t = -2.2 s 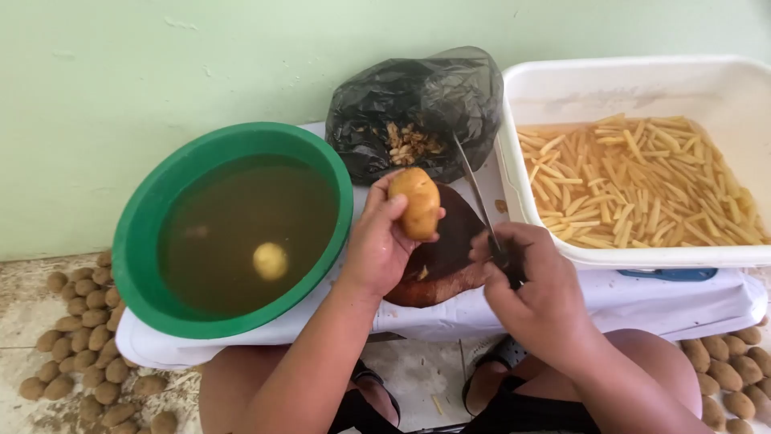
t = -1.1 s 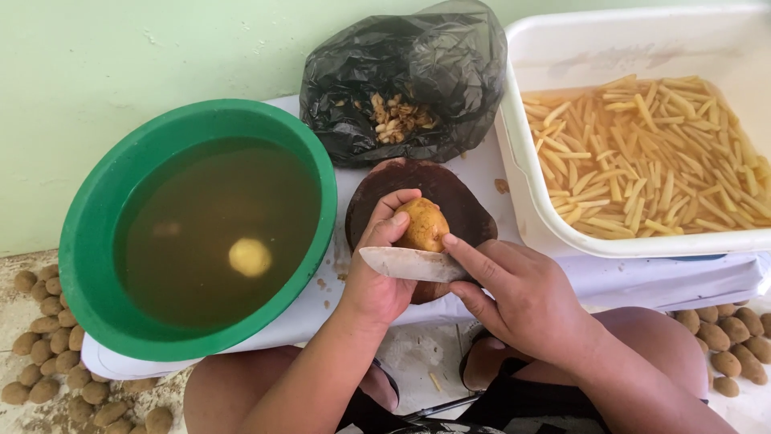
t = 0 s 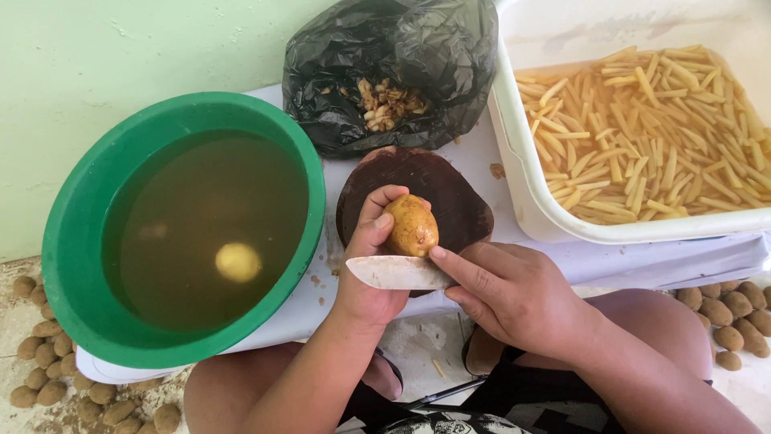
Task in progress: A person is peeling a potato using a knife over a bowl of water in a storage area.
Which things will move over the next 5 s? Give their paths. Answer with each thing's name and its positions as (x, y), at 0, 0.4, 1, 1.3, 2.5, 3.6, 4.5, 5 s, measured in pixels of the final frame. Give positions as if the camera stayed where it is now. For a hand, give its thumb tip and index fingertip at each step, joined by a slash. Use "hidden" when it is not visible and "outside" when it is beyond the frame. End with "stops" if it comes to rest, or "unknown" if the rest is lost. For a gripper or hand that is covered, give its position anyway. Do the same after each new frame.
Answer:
yellow-brown potato: (410, 225) (413, 228) (414, 227) (414, 232) (420, 243) (370, 221) (402, 229) (406, 231)
black-handled kitchen knife: (425, 274) (429, 275) (429, 270) (430, 276) (460, 232) (444, 215) (416, 277) (415, 279)
left hand: (388, 221)/(402, 196) (392, 223)/(406, 199) (397, 224)/(403, 196) (398, 227)/(408, 203) (404, 216)/(410, 205) (332, 222)/(359, 179) (369, 213)/(390, 192) (376, 216)/(395, 194)
right hand: (451, 293)/(435, 251) (457, 293)/(441, 244) (459, 283)/(442, 243) (459, 286)/(439, 237) (490, 260)/(461, 226) (467, 248)/(467, 209) (444, 285)/(429, 248) (444, 287)/(425, 258)

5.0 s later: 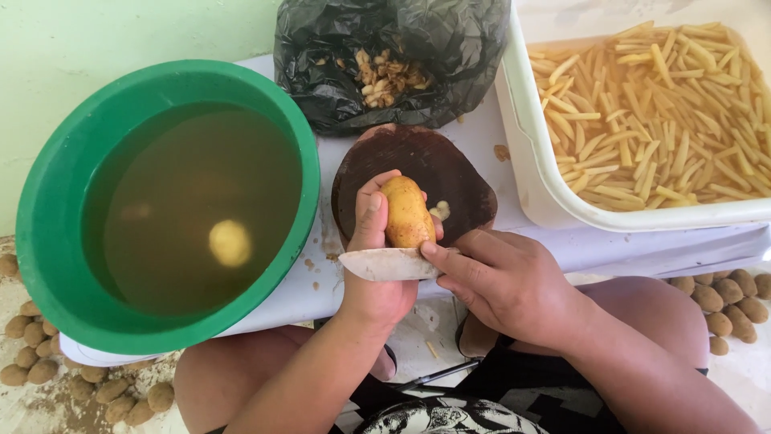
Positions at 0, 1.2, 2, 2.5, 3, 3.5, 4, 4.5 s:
yellow-brown potato: (406, 213) (401, 211) (414, 211) (414, 218) (408, 210) (410, 213) (417, 225) (411, 227)
black-handled kitchen knife: (416, 264) (414, 259) (419, 257) (413, 248) (413, 256) (411, 261) (412, 244) (418, 237)
left hand: (374, 198)/(394, 174) (371, 207)/(390, 182) (377, 214)/(402, 190) (375, 205)/(402, 196) (367, 213)/(397, 194) (368, 207)/(399, 195) (403, 215)/(406, 200) (389, 213)/(397, 196)
right hand: (446, 273)/(426, 243) (440, 280)/(430, 242) (445, 281)/(439, 228) (445, 275)/(433, 232) (443, 282)/(432, 233) (446, 286)/(431, 234) (443, 271)/(436, 234) (445, 270)/(452, 205)

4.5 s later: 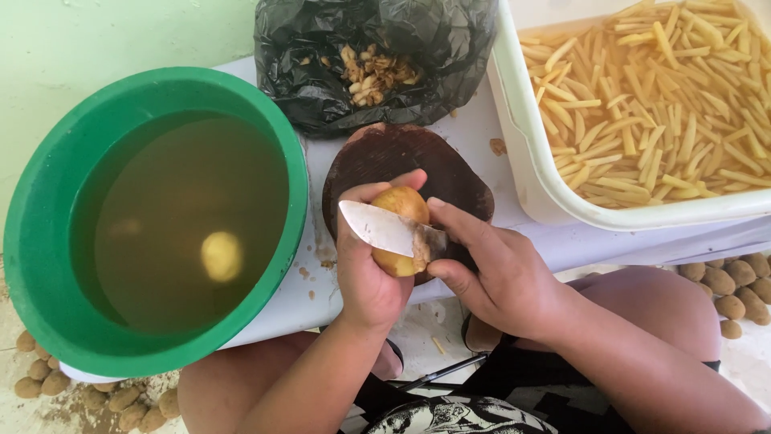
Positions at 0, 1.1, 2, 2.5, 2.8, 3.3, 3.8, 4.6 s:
yellow-brown potato: (399, 230) (405, 241) (365, 211) (347, 199) (343, 209) (345, 214) (352, 216) (358, 213)
black-handled kitchen knife: (408, 239) (419, 241) (439, 177) (437, 193) (394, 261) (385, 260) (392, 247) (384, 254)
left hand: (375, 217)/(383, 199) (381, 235)/(403, 207) (332, 196)/(353, 176) (314, 194)/(326, 171) (276, 194)/(323, 172) (276, 221)/(320, 181) (295, 239)/(322, 192) (310, 222)/(327, 192)
right hand: (439, 272)/(442, 204) (449, 272)/(441, 220) (462, 214)/(457, 176) (456, 244)/(467, 205) (430, 276)/(425, 251) (420, 275)/(412, 245) (430, 268)/(419, 232) (417, 273)/(408, 236)

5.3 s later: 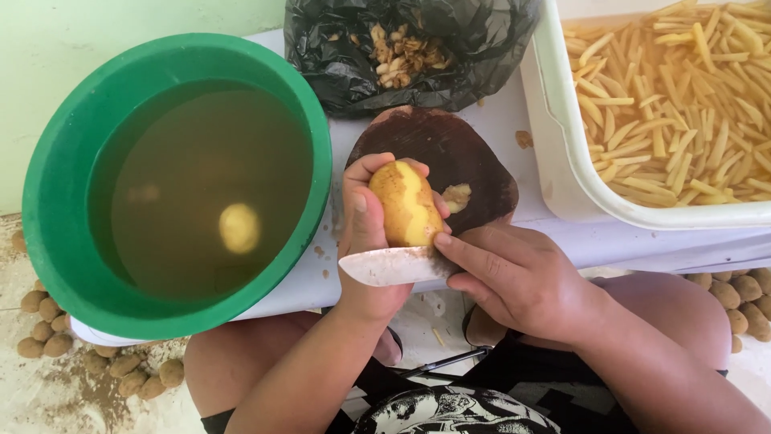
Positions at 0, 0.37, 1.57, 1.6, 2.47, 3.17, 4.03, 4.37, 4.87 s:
yellow-brown potato: (405, 205) (406, 207) (380, 210) (377, 210) (383, 195) (374, 178) (372, 186) (374, 191) (359, 184)
black-handled kitchen knife: (417, 264) (414, 261) (460, 181) (463, 174) (465, 182) (465, 221) (459, 233) (457, 234) (460, 254)
left hand: (358, 199)/(391, 167) (358, 210)/(392, 175) (326, 205)/(356, 174) (322, 205)/(353, 174) (325, 185)/(364, 150) (408, 225)/(347, 121) (403, 249)/(358, 141) (400, 249)/(363, 150) (404, 260)/(343, 137)
right hand: (454, 281)/(441, 238) (453, 281)/(442, 237) (485, 223)/(501, 167) (485, 222)/(495, 170) (490, 221)/(490, 155) (503, 248)/(502, 216) (496, 259)/(491, 229) (491, 257)/(487, 229) (500, 280)/(489, 240)

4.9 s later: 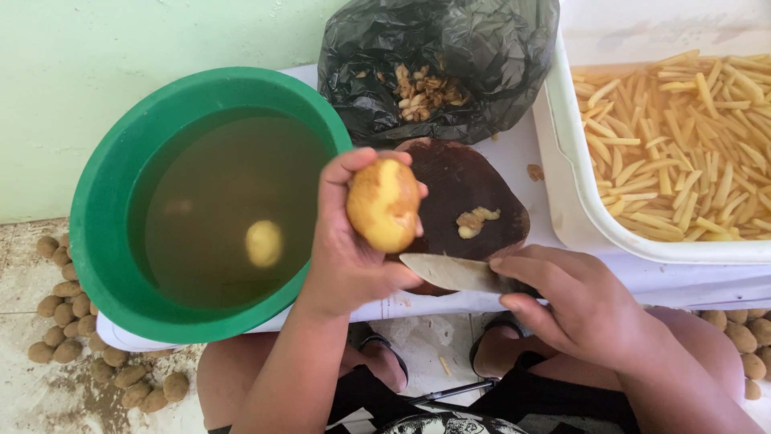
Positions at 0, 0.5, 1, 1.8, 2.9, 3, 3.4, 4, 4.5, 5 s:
yellow-brown potato: (384, 205) (456, 235) (464, 245) (454, 243) (397, 200) (396, 200) (397, 202) (403, 204) (415, 211) (420, 216)
black-handled kitchen knife: (472, 276) (498, 225) (503, 218) (495, 212) (469, 253) (467, 251) (464, 256) (463, 256) (453, 256) (447, 269)
left hand: (422, 276)/(373, 164) (423, 274)/(450, 188) (436, 279)/(460, 196) (440, 244)/(453, 196) (377, 206)/(375, 177) (376, 206)/(371, 178) (377, 211)/(372, 181) (385, 213)/(377, 183) (403, 220)/(390, 186) (403, 221)/(400, 186)
right hand: (510, 303)/(500, 264) (465, 303)/(514, 214) (464, 312)/(523, 208) (508, 232)/(509, 216) (486, 269)/(495, 232) (483, 270)/(499, 234) (481, 277)/(494, 243) (480, 278)/(490, 240) (477, 277)/(468, 236) (475, 285)/(463, 252)

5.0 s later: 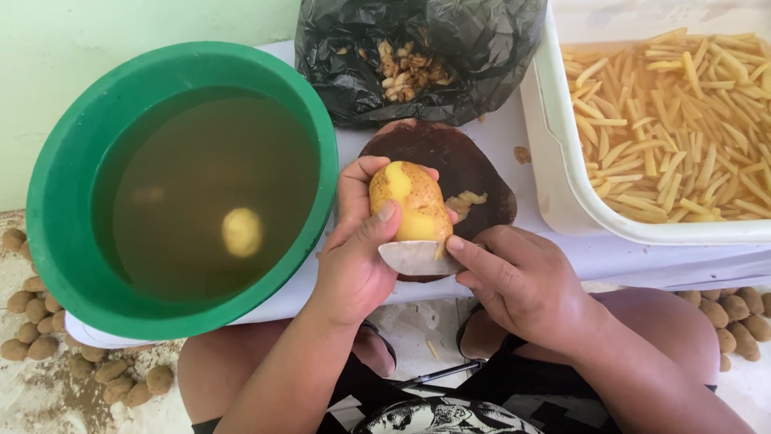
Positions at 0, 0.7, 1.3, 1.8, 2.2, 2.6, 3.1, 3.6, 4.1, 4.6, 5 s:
yellow-brown potato: (410, 205) (413, 209) (414, 212) (412, 208) (412, 208) (414, 217) (416, 219) (416, 215) (403, 215) (386, 204) (387, 205)
black-handled kitchen knife: (437, 259) (438, 259) (436, 266) (434, 258) (434, 248) (434, 263) (440, 267) (431, 253) (452, 205) (462, 169) (465, 180)
left hand: (391, 212)/(387, 173) (362, 210)/(395, 176) (371, 219)/(392, 181) (371, 220)/(386, 178) (374, 220)/(389, 181) (364, 224)/(391, 188) (365, 216)/(398, 190) (372, 221)/(395, 189) (374, 205)/(383, 177) (358, 190)/(362, 173) (363, 194)/(364, 174)
right hand: (465, 275)/(454, 242) (465, 283)/(454, 236) (464, 292)/(456, 236) (462, 283)/(456, 228) (461, 275)/(451, 227) (463, 290)/(452, 229) (471, 292)/(463, 235) (457, 281)/(452, 238) (478, 246)/(486, 196) (483, 220)/(464, 176) (485, 225)/(456, 200)

